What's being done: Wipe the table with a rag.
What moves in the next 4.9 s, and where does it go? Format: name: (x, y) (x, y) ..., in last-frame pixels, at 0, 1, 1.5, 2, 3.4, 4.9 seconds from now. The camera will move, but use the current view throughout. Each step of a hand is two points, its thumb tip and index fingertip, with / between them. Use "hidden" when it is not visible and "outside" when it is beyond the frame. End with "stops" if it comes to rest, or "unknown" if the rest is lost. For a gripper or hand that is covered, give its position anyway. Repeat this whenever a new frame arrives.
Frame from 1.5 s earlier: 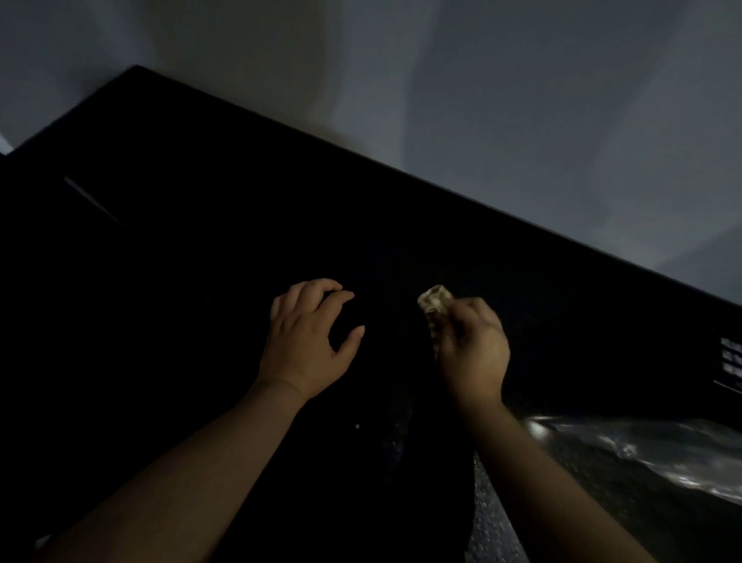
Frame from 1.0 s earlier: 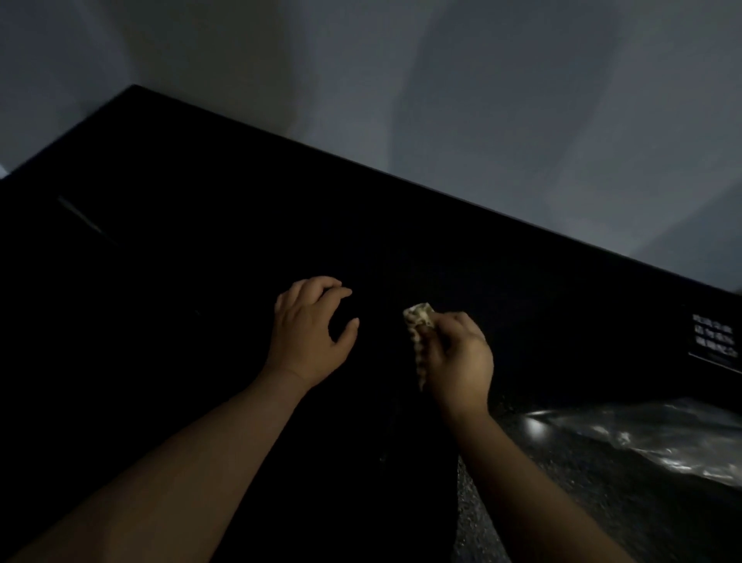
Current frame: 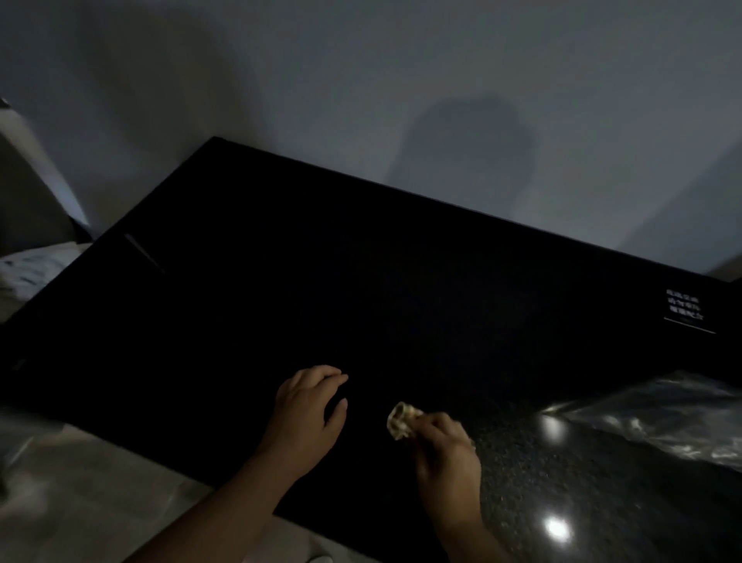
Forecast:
small checkered rag: (405, 423) (376, 496) (437, 335) (459, 224) (404, 249) (410, 306)
left hand: (346, 395)/(347, 373) (267, 502)/(276, 479) (305, 404)/(309, 392) (361, 276)/(357, 273) (360, 280)/(354, 270) (319, 347)/(322, 341)
right hand: (412, 446)/(399, 427) (375, 485)/(370, 489) (442, 321)/(437, 310) (465, 217)/(462, 211) (409, 256)/(403, 249) (413, 309)/(409, 300)

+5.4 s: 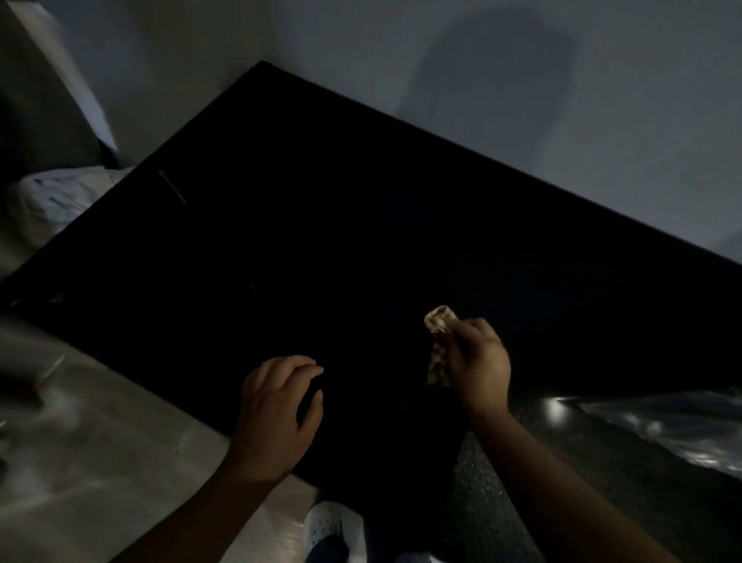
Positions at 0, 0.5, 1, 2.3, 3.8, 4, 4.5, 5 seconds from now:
small checkered rag: (441, 332) (399, 402) (325, 499) (495, 163) (453, 160) (433, 177) (446, 192) (429, 210)
left hand: (317, 389)/(319, 370) (285, 424)/(289, 396) (231, 456)/(246, 434) (380, 214)/(371, 207) (376, 223)/(370, 212) (375, 222)/(370, 212) (377, 221)/(372, 210) (332, 250)/(336, 243)
right hand: (448, 334)/(442, 319) (405, 403)/(395, 391) (331, 508)/(324, 499) (505, 151)/(501, 148) (454, 156)/(451, 157) (438, 183)/(436, 183) (454, 192)/(449, 187) (433, 210)/(427, 205)

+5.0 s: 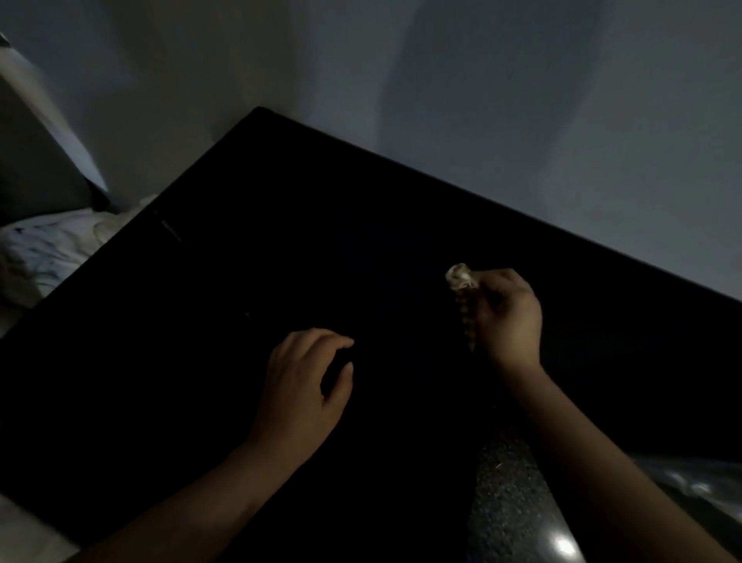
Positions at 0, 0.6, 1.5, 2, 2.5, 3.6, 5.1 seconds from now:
small checkered rag: (461, 288) (423, 348) (323, 510) outside (341, 539) (448, 186) (383, 270)
left hand: (348, 359)/(351, 341) (307, 405)/(317, 370) (224, 537)/(246, 491) (198, 547)/(229, 496) (135, 515)/(179, 472) (332, 254)/(334, 240) (320, 262)/(328, 249)
right hand: (467, 289)/(459, 282) (434, 351)/(425, 339) (335, 539)/(329, 511) outside (351, 526)/(346, 502) (458, 190)/(451, 181) (384, 281)/(386, 265)

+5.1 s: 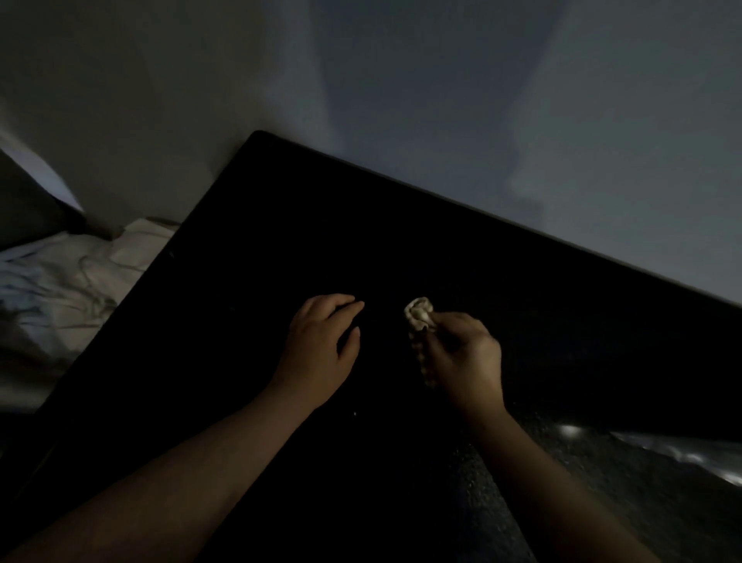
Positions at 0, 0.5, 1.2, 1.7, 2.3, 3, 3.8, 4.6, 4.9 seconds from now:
small checkered rag: (420, 320) (423, 315) (431, 368) (379, 470) outside (317, 523) (447, 186) (397, 222) (358, 273)
left hand: (357, 324)/(359, 300) (308, 369)/(318, 341) (290, 413)/(301, 378) (210, 527)/(233, 479) outside outside/(152, 517) (308, 284)/(311, 274) (308, 287)/(311, 269) (278, 290)/(297, 279)
right hand: (423, 332)/(422, 314) (426, 345)/(424, 321) (433, 402)/(425, 381) (381, 517)/(373, 493) outside (322, 554)/(326, 527) (457, 206)/(450, 189) (405, 246)/(400, 231) (368, 302)/(358, 283)

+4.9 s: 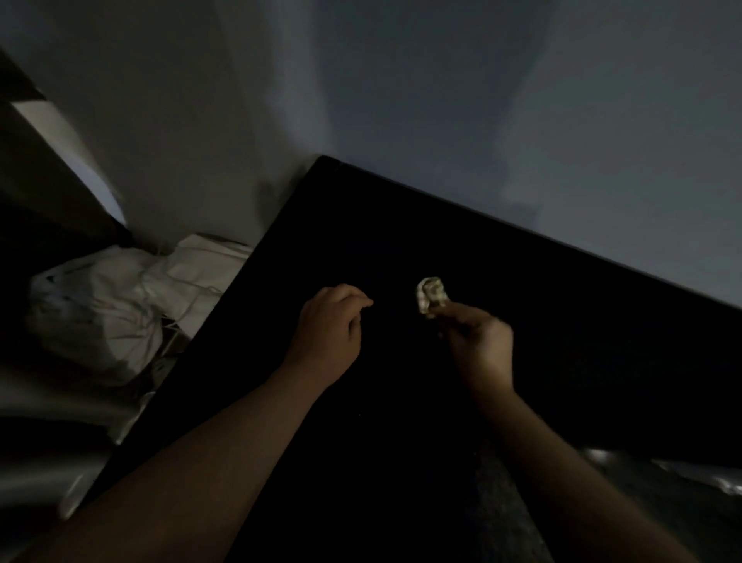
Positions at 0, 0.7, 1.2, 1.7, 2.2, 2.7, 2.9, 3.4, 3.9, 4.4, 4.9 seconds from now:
small checkered rag: (431, 297) (440, 347) (385, 449) outside outside outside (351, 543) (437, 265) (453, 193) (422, 230) (395, 258)
left hand: (359, 313)/(372, 302) (263, 453)/(282, 425) (224, 519)/(244, 475) outside/(218, 522) outside outside/(163, 560) outside/(173, 516) (282, 352)/(292, 326) (307, 297)/(306, 273) stops
right hand: (441, 326)/(432, 307) (443, 383)/(439, 358) (394, 494)/(383, 464) outside outside outside outside (444, 284)/(438, 268) (464, 214)/(456, 200) (433, 246)/(424, 232) (406, 286)/(393, 267)

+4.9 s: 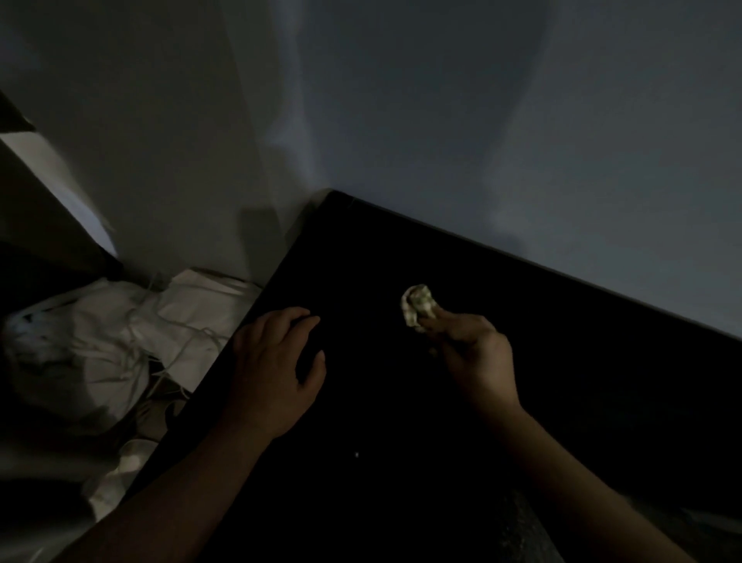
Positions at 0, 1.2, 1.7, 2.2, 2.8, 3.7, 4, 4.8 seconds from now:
small checkered rag: (419, 308) (404, 408) (408, 446) (407, 557) outside outside outside (460, 259)
left hand: (321, 353)/(318, 321) (319, 353)/(315, 324) (296, 483)/(302, 446) outside/(266, 553) outside outside outside (314, 360)/(308, 335)
right hand: (431, 340)/(418, 318) (419, 447)/(410, 411) (422, 501)/(407, 468) outside outside outside outside (468, 278)/(465, 260)

